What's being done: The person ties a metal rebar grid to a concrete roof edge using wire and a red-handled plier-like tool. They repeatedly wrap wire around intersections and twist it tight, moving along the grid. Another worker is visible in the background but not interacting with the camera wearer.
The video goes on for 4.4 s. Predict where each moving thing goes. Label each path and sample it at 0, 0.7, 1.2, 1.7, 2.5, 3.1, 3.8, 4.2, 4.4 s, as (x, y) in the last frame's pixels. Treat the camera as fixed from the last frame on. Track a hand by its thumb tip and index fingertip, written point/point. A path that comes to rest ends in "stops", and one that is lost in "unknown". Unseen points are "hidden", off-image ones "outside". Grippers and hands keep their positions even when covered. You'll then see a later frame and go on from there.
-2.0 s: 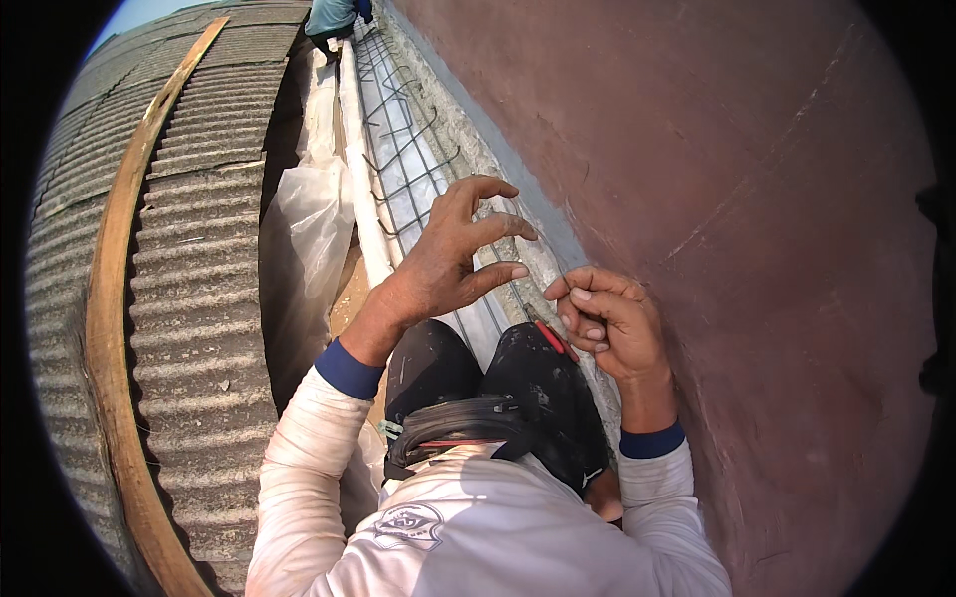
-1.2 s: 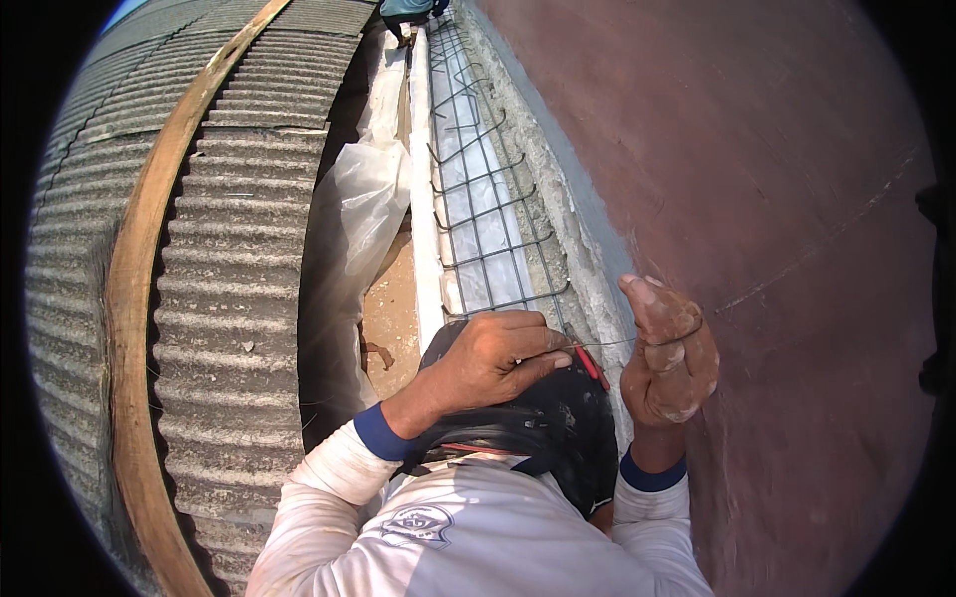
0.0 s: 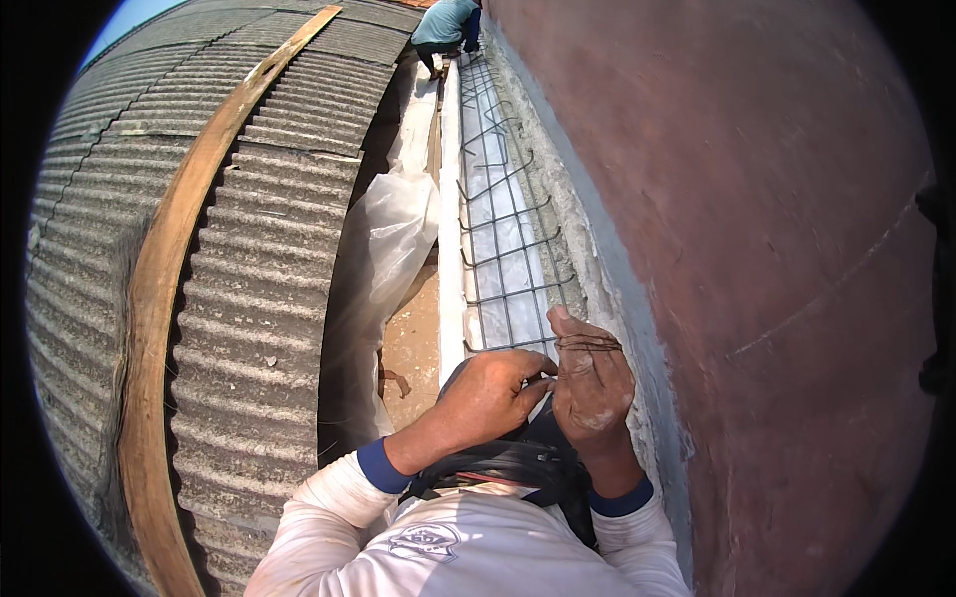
thin metal tie wire: (575, 349) (509, 393) (496, 388) (503, 357) (509, 365) (519, 342) (508, 406) (538, 386) (541, 387)
left hand: (545, 381)/(552, 363) (496, 407)/(498, 397) (437, 364)/(439, 357) (454, 320)/(447, 312) (484, 336)/(485, 333) (471, 332)/(475, 331) (487, 366)/(483, 362) (494, 369)/(492, 369) (479, 353)/(475, 351)
right hand: (559, 351)/(560, 319) (508, 404)/(513, 371) (537, 402)/(547, 410) (539, 388)/(530, 372) (535, 395)/(524, 385) (556, 367)/(542, 356) (545, 424)/(530, 425) (583, 396)/(574, 394) (589, 385)/(581, 378)

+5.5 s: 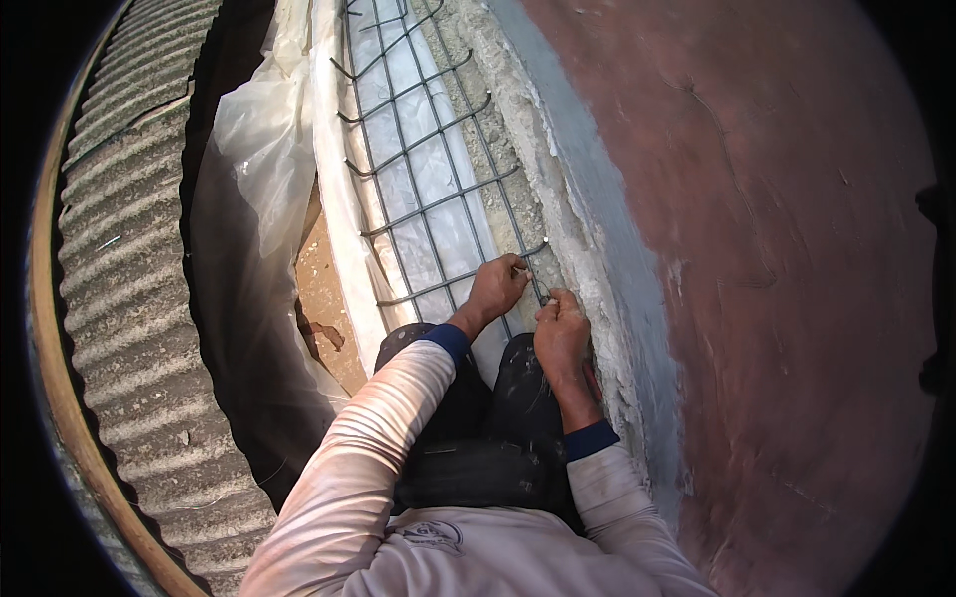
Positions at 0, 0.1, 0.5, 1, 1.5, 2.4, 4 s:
left hand: (526, 272)/(521, 270) (529, 269)/(529, 278) (528, 275)/(536, 279) (540, 272)/(541, 278) (548, 272)/(539, 282) (525, 283)/(531, 270) (548, 274)/(545, 275)
right hand: (554, 304)/(551, 291) (551, 304)/(548, 291) (555, 309)/(558, 295) (556, 306)/(558, 301) (547, 298)/(553, 302) (537, 284)/(541, 285) (552, 297)/(559, 298)

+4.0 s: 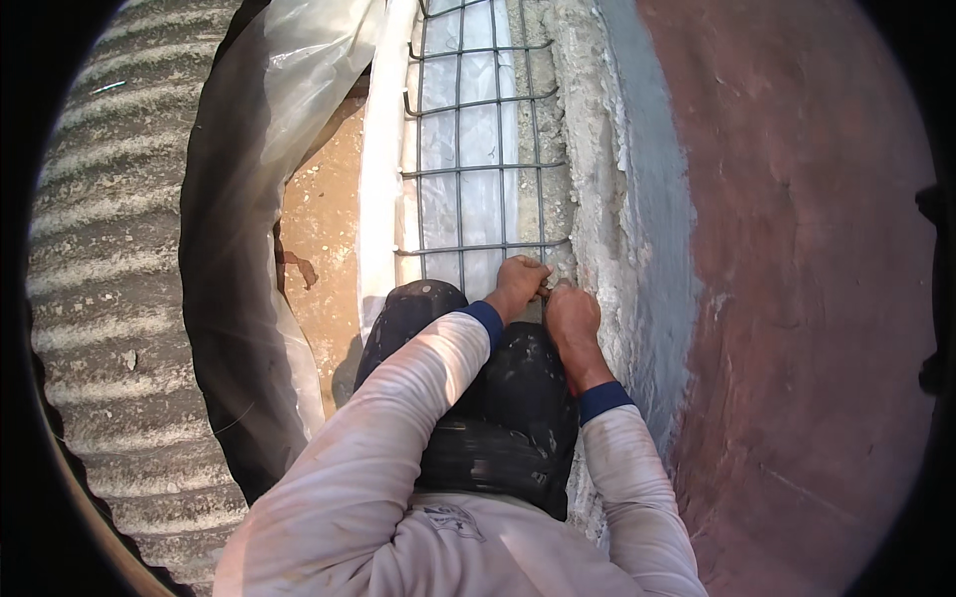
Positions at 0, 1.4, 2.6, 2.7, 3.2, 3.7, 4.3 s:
thin metal tie wire: (545, 290) (544, 271) (536, 272) (534, 270) (525, 263) (512, 265) (510, 257)
left hand: (549, 268)/(545, 269) (528, 270)/(531, 262) (526, 269)/(520, 266) (526, 268)/(521, 267) (512, 252)/(506, 256) stops
right hand: (557, 292)/(559, 294) (559, 273)/(565, 256) (547, 274)/(546, 263) (546, 271)/(545, 261) (539, 270)/(537, 266) (528, 269)/(529, 256) (528, 258)/(526, 244)

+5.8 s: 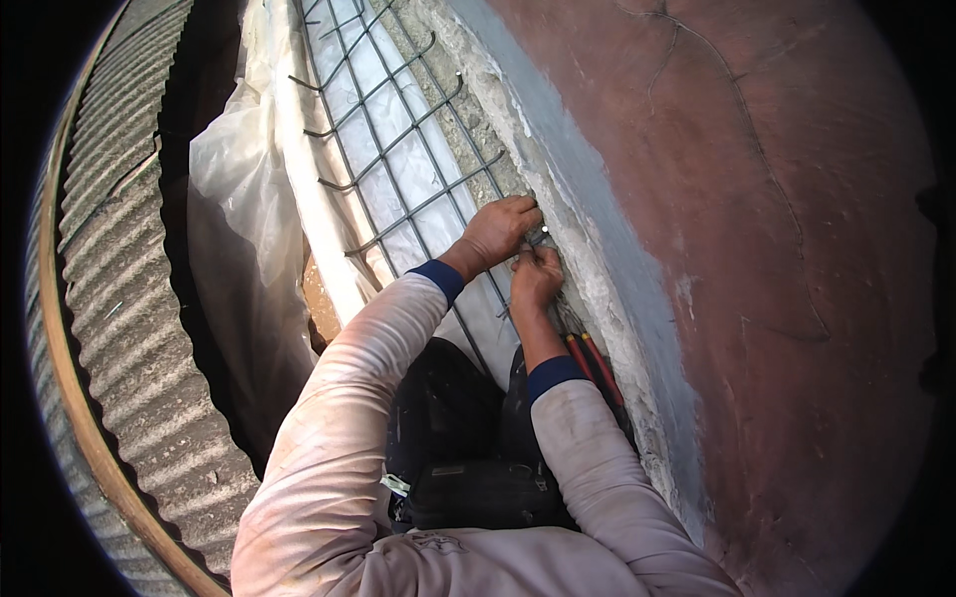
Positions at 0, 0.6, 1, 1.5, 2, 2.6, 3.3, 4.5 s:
left hand: (526, 234)/(532, 223) (512, 225)/(518, 221) (497, 214)/(508, 207) (496, 197)/(494, 187) (495, 180)/(499, 174) (501, 182)/(503, 173) (505, 212)/(507, 206) (502, 216)/(499, 211)
right hand: (524, 245)/(524, 249) (526, 255)/(531, 246) (520, 250)/(530, 224) (523, 249)/(531, 224) (529, 251)/(534, 229) (538, 258)/(536, 233) (542, 250)/(532, 226) (543, 249)/(531, 227)

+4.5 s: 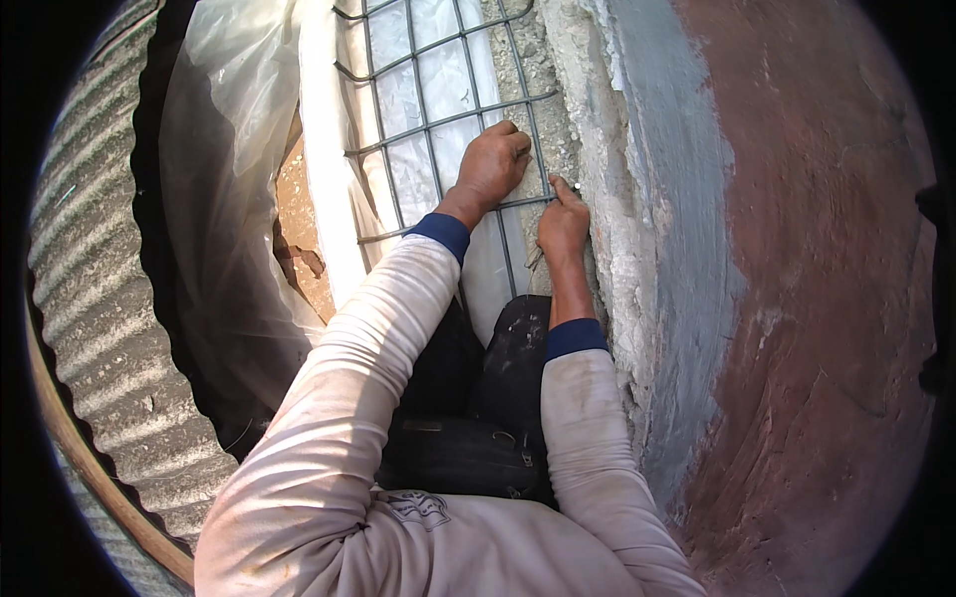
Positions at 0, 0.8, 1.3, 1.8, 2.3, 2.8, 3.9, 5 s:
left hand: (527, 157)/(525, 151) (524, 160)/(530, 148) (526, 163)/(530, 156) (530, 165)/(532, 160) (524, 183)/(520, 173) (528, 186)/(528, 180) (539, 188)/(539, 184) (547, 205)/(551, 194)
right hand: (557, 203)/(550, 178) (554, 203)/(548, 177) (552, 201)/(546, 177) (552, 202)/(547, 179) (547, 210)/(554, 199) (549, 213)/(546, 215) (536, 219)/(530, 219) (557, 211)/(550, 214)

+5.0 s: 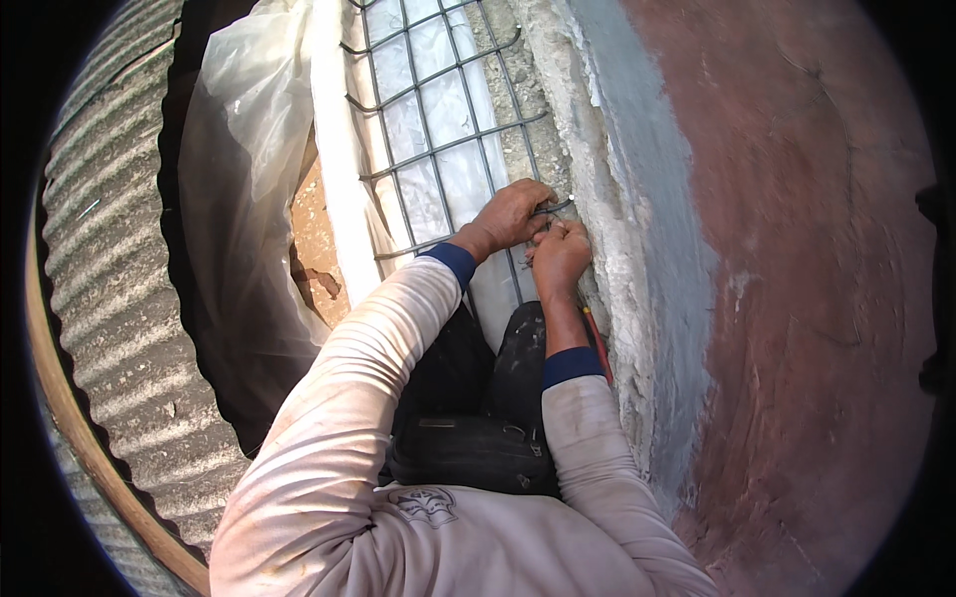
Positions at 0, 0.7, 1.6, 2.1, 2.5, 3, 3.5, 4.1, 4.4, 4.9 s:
red-handled pliers: (595, 333) (579, 315) (572, 342) (579, 330) (569, 204) (566, 246) (830, 523) (586, 186) (591, 184) (581, 219)
left hand: (546, 218)/(549, 208) (533, 204)/(538, 191) (382, 210)/(336, 182) (401, 233)/(359, 196) stops
right hand: (556, 224)/(549, 227) (577, 327)/(593, 313) (570, 364)/(592, 353) (582, 379)/(577, 337) (597, 236)/(601, 204) (570, 387)/(572, 301) (755, 563)/(820, 411) (600, 209)/(599, 173) (595, 214)/(606, 187) (599, 235)/(612, 230)

